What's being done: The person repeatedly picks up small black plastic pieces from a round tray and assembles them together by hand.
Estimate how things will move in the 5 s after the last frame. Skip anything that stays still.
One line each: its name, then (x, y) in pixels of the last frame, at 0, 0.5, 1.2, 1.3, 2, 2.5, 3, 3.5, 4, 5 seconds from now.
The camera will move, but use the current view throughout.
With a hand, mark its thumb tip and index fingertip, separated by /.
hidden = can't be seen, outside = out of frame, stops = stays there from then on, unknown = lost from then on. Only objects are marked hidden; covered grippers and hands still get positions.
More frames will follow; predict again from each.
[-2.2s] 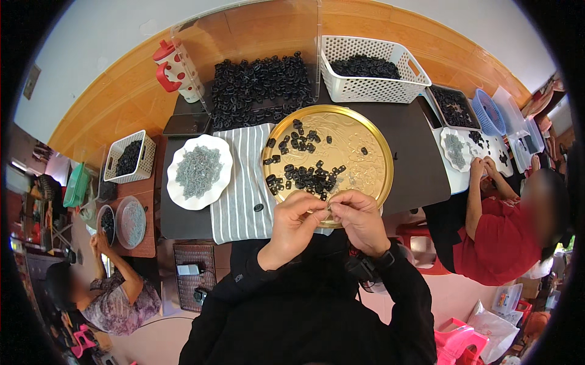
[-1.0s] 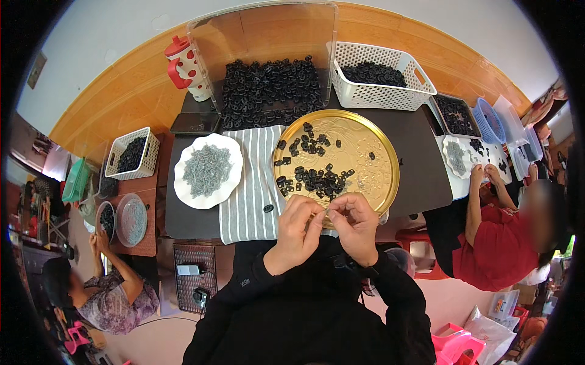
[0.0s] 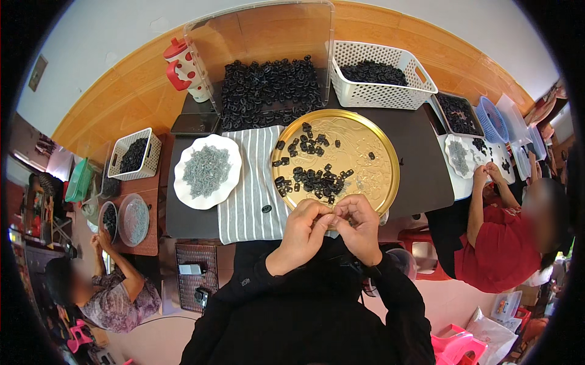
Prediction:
small black plastic insert: hidden hidden hidden hidden hidden (302, 218) (296, 219) (297, 220) (296, 221) (245, 217)
tiny metal spring: (334, 214) (335, 216) (341, 216) (341, 216) (338, 217) (305, 216) (299, 218) (299, 219) (298, 219) hidden
left hand: (328, 213)/(326, 214) (328, 218)/(332, 212) (301, 195)/(297, 189) (300, 193)/(296, 188) (300, 200)/(305, 191) (295, 218)/(300, 208) (291, 221)/(294, 209) (291, 222)/(294, 210) (291, 224)/(293, 212) (240, 219)/(241, 208)
right hand: (334, 218)/(339, 204) (338, 216)/(341, 203) (344, 218)/(347, 217) (345, 218)/(348, 217) (343, 220)/(344, 220) (312, 217)/(313, 216) (307, 217)/(307, 217) (308, 217)/(307, 218) (305, 219)/(305, 221) (284, 214)/(274, 199)

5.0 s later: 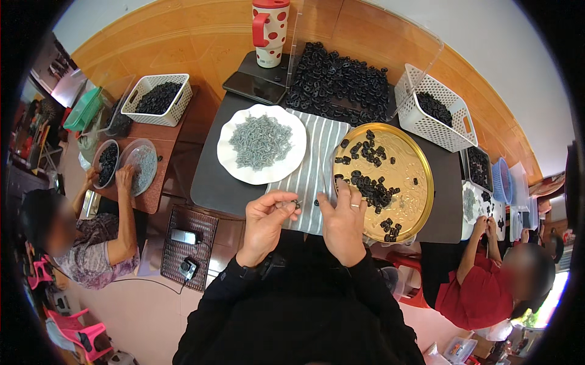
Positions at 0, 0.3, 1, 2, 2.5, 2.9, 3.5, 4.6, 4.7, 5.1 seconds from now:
black oval plastic shell: (316, 203) (318, 209) (338, 214) (334, 217) (336, 221) (337, 224) (341, 230) hidden hidden hidden
small black plastic insert: (297, 204) (302, 210) (333, 224) hidden hidden hidden hidden hidden hidden hidden
left hand: (291, 205)/(295, 195) (296, 210)/(300, 201) (327, 226)/(332, 208) (327, 223)/(331, 207) (331, 228)/(335, 211) (332, 231)/(336, 215) (337, 236)/(340, 218) (328, 218)/(332, 207) (329, 205)/(333, 192) (333, 189)/(341, 180)
right hand: (332, 211)/(329, 195) (326, 216)/(326, 205) (344, 218)/(340, 208) (335, 226)/(339, 209) (337, 229)/(342, 212) (338, 230)/(343, 216) (346, 236)/(348, 225) (376, 175)/(381, 173) (376, 182)/(382, 180) (385, 202)/(387, 199)

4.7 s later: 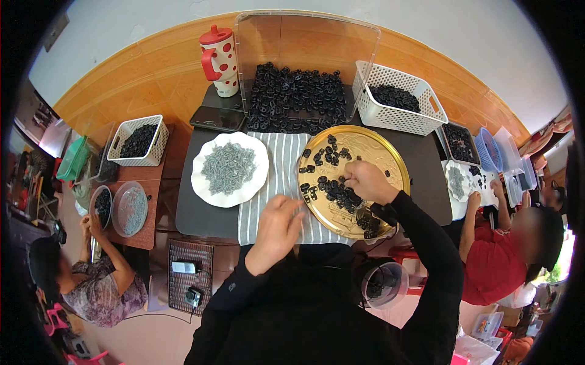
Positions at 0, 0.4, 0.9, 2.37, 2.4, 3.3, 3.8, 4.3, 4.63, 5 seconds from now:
black oval plastic shell: hidden hidden (288, 206) (283, 208) (283, 208) (283, 208) (283, 208) (291, 211) (296, 213) (302, 215)
small black plastic insert: hidden (352, 195) (358, 215) (332, 225) (329, 226) (326, 231) (327, 231) (330, 231) (324, 235) (317, 234)
left hand: (299, 214)/(301, 201) (303, 198)/(309, 188) (289, 211)/(292, 202) (321, 232)/(323, 222) (321, 232)/(324, 222) (323, 236)/(326, 226) (323, 235)/(324, 224) (298, 221)/(297, 206) (282, 214)/(284, 202) (294, 212)/(298, 206)
right hand: (348, 183)/(353, 179) (356, 201)/(358, 197) (358, 221)/(358, 214) (341, 226)/(338, 222) (339, 226)/(336, 223) (330, 230)/(333, 231) (333, 235)/(332, 227) (334, 232)/(336, 227) (330, 238)/(331, 231) (324, 234)/(325, 229)

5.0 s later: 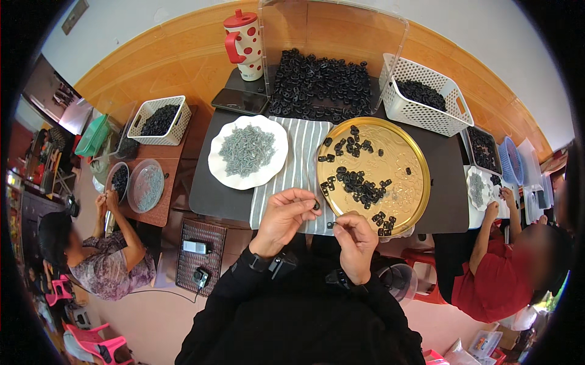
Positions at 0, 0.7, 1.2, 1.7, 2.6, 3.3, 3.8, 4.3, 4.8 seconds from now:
black oval plastic shell: (316, 205) (325, 208) (328, 209) (331, 213) (330, 214) (329, 217) stops
left hand: (308, 201)/(313, 195) (315, 208)/(318, 198) (317, 210)/(322, 200) (324, 218)/(326, 206) (323, 219)/(325, 210) (326, 225)/(327, 211) stops
right hand: (337, 227)/(339, 222) (328, 223)/(331, 221) (332, 221)/(334, 218) (336, 220)/(339, 215) (336, 221)/(340, 216) (335, 222)/(340, 216) (336, 223)/(340, 215) (335, 225)/(335, 214) (331, 226)/(330, 213)

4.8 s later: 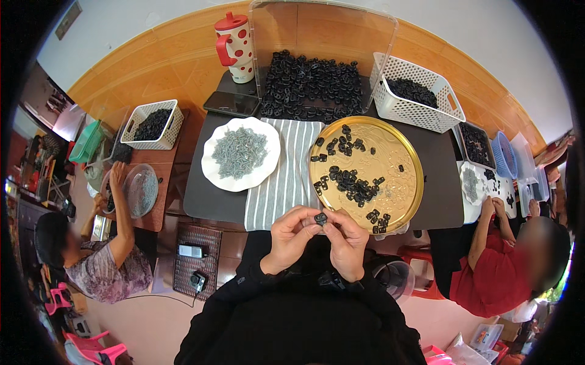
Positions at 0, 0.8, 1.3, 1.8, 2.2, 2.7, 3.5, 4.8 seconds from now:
left hand: (319, 226)/(320, 213) (322, 233)/(324, 222) (322, 230)/(325, 216) (315, 222)/(317, 203) (312, 225)/(316, 214) (319, 225)/(323, 215) (335, 216)/(339, 202) (303, 208)/(304, 199)
right hand: (326, 224)/(324, 211) (327, 232)/(330, 223) (331, 229)/(333, 219) (432, 99)/(428, 95) (356, 147)/(351, 139) (349, 173)/(350, 167) (346, 216)/(345, 211) (386, 190)/(384, 184)

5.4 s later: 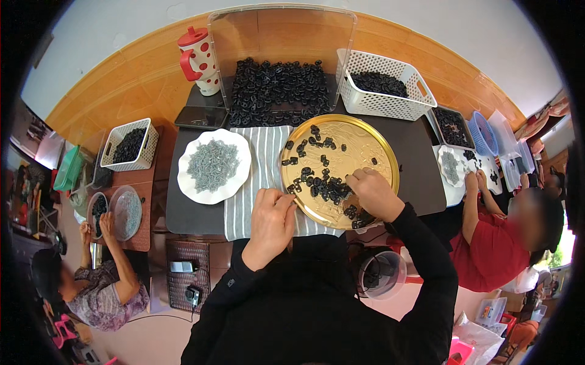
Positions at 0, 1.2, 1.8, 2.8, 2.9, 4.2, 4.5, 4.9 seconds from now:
left hand: (292, 207)/(292, 197) (287, 190)/(290, 182) (301, 196)/(300, 191) (308, 211)/(313, 206) (308, 212)/(314, 205) (303, 216)/(307, 211) stops
right hand: (351, 197)/(355, 187) (360, 199)/(360, 195) (360, 208)/(360, 206) (317, 206)/(315, 203) (316, 206)/(313, 204) (315, 216)/(314, 214) stops

